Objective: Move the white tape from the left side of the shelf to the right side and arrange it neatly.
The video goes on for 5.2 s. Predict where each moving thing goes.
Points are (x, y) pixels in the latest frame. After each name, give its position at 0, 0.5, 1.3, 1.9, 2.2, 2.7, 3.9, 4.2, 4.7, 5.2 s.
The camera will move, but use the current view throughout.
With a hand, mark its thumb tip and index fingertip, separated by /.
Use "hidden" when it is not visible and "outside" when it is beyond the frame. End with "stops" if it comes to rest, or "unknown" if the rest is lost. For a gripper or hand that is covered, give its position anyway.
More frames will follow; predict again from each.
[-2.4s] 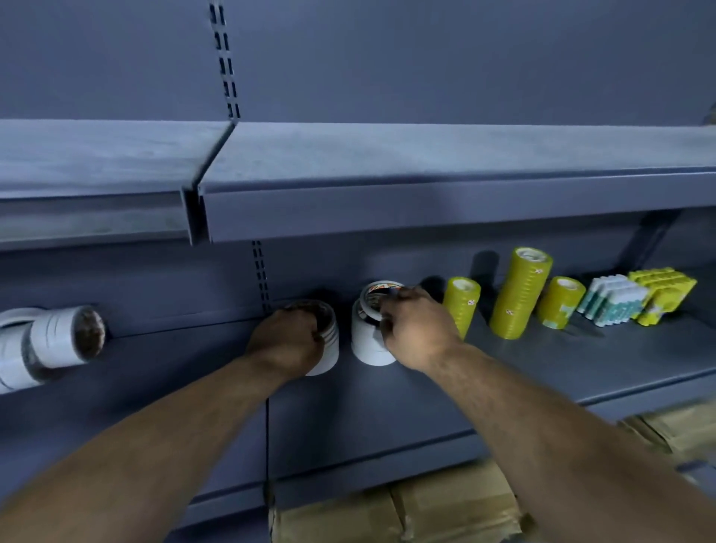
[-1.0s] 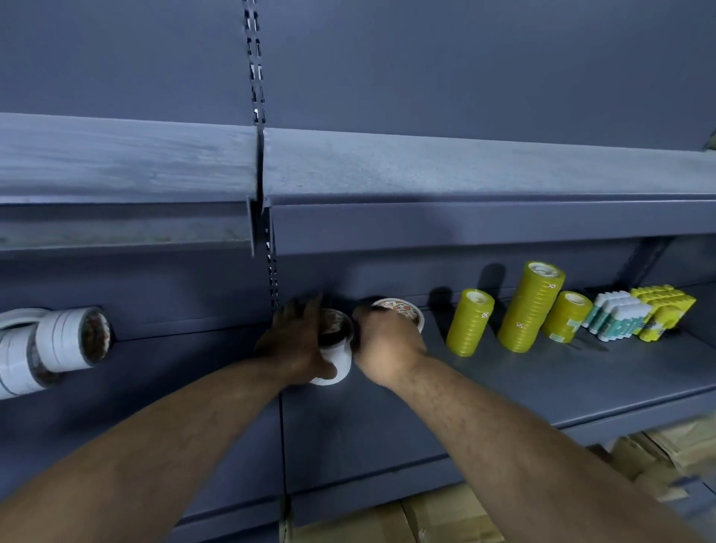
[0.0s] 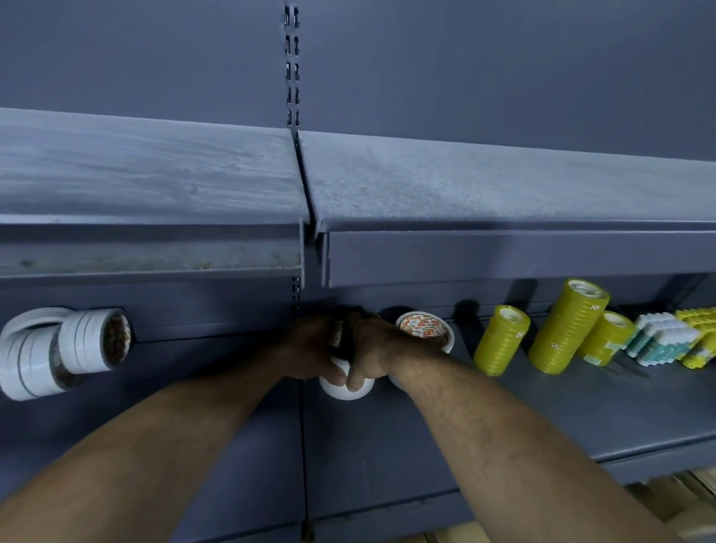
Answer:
white tape roll: (341, 341) hidden hidden (358, 340) stops
left hand: (340, 382)/(351, 338) (413, 375)/(398, 315) (431, 375)/(417, 335) (388, 330)/(366, 281) (270, 379)/(249, 321) outside outside outside outside outside
right hand: (353, 389)/(349, 330) (431, 342)/(427, 303) (432, 376)/(427, 333) (410, 312)/(411, 282) (310, 340)/(310, 309) outside outside outside outside outside

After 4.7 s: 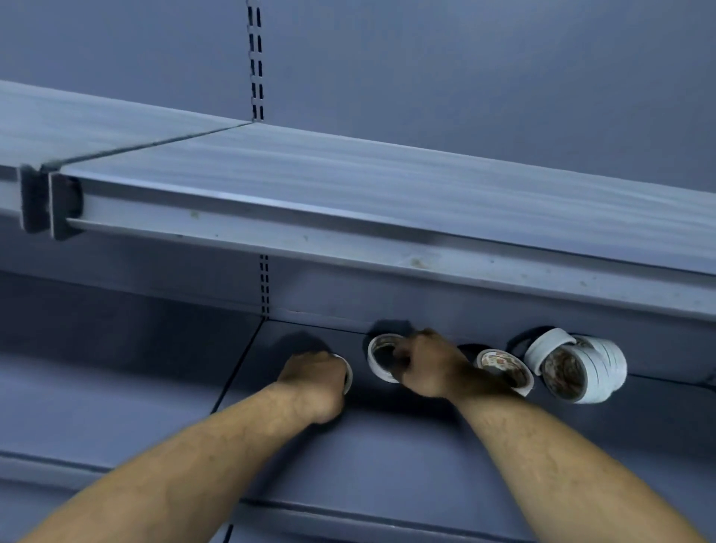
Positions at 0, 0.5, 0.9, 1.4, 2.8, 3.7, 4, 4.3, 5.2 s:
thin white tape roll: (333, 374) (336, 366) (368, 343) (588, 399) outside outside outside outside outside
thin white tape roll: (389, 357) (397, 347) (440, 365) (710, 471) outside outside outside outside outside
left hand: (330, 390)/(334, 384) (326, 386)/(339, 380) (369, 367)/(388, 353) (634, 442)/(635, 426) outside outside outside outside outside
right hand: (396, 367)/(399, 363) (404, 369)/(400, 370) (449, 388)/(443, 384) outside outside outside outside outside outside

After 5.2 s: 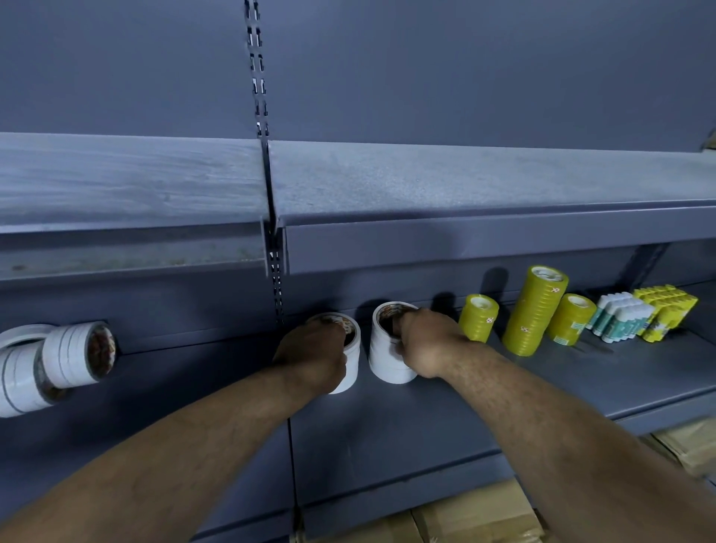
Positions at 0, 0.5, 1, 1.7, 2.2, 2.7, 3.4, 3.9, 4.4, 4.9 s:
left hand: (341, 349)/(336, 342) (333, 353)/(334, 339) (339, 335)/(329, 298) (86, 434)/(72, 370) outside outside outside outside outside outside
right hand: (404, 340)/(400, 334) (409, 340)/(397, 329) (367, 333)/(377, 315) (166, 417)/(177, 377) outside outside outside outside outside outside

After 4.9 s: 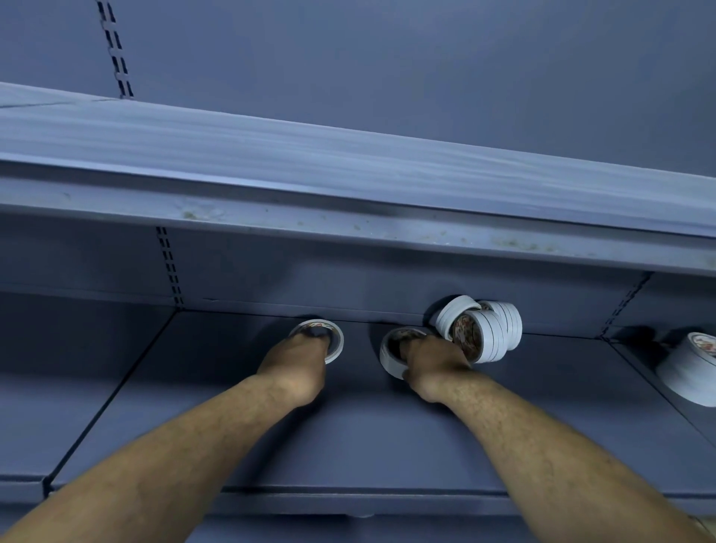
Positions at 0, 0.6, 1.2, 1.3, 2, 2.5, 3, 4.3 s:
thin white tape roll: (318, 341) (331, 327) (476, 365) (528, 387) outside outside outside outside
white tape roll: (405, 348) (408, 327) (555, 402) (619, 432) outside outside outside outside
left hand: (312, 358)/(323, 353) (329, 340)/(336, 336) (477, 390)/(477, 392) (536, 414)/(534, 417) outside outside outside outside
right hand: (419, 366)/(399, 347) (402, 354)/(405, 348) (547, 439)/(565, 440) (621, 477)/(646, 480) outside outside outside outside

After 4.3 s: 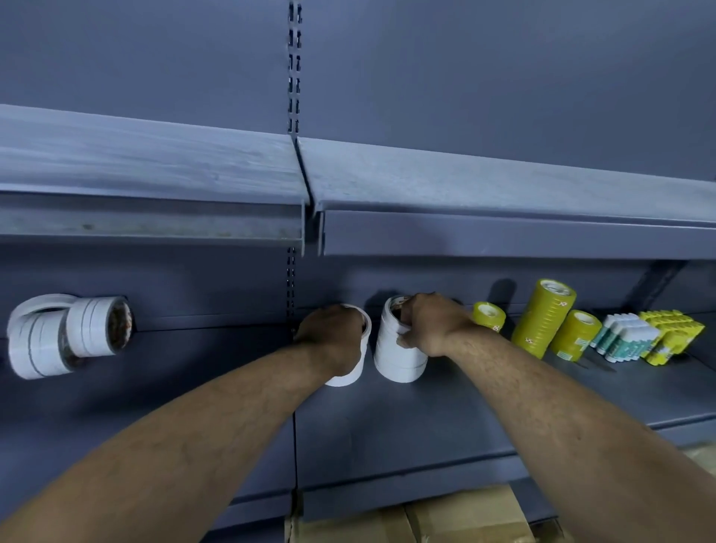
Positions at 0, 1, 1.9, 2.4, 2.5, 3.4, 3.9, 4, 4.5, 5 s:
left hand: (351, 336)/(350, 336) (349, 336)/(344, 339) (365, 331)/(359, 308) (193, 374)/(174, 323) (123, 399)/(100, 341) outside outside outside outside outside
right hand: (401, 337)/(414, 333) (400, 338)/(410, 333) (387, 304)/(393, 307) (250, 341)/(255, 323) (208, 358)/(214, 334) outside outside outside outside outside

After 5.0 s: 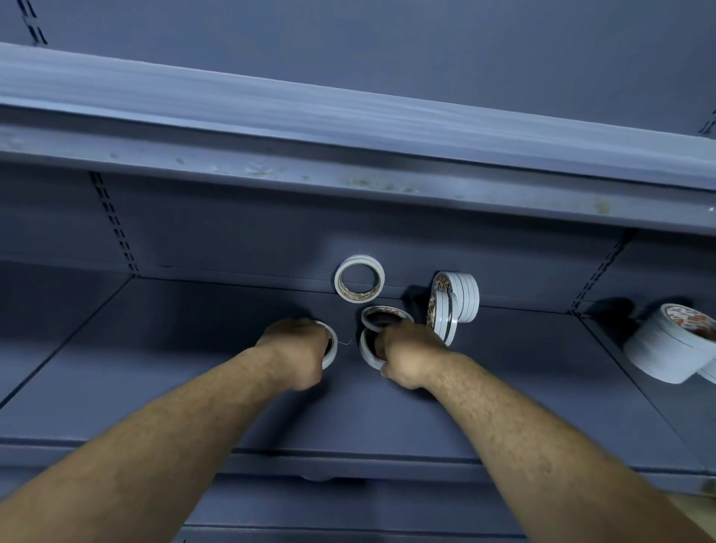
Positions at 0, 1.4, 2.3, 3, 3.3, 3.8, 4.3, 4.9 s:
white tape roll: (315, 344) (314, 342) (338, 319) (581, 380) (687, 389) (714, 320) (688, 311) (683, 317)
white tape roll: (386, 320) (380, 325) (394, 332) outside outside outside outside outside
left hand: (302, 361)/(311, 359) (303, 359)/(313, 356) (326, 339)/(332, 338) (613, 425)/(619, 426) outside outside outside/(712, 325) outside
right hand: (389, 364)/(388, 362) (375, 349)/(381, 349) (396, 349)/(400, 343) outside outside outside outside outside

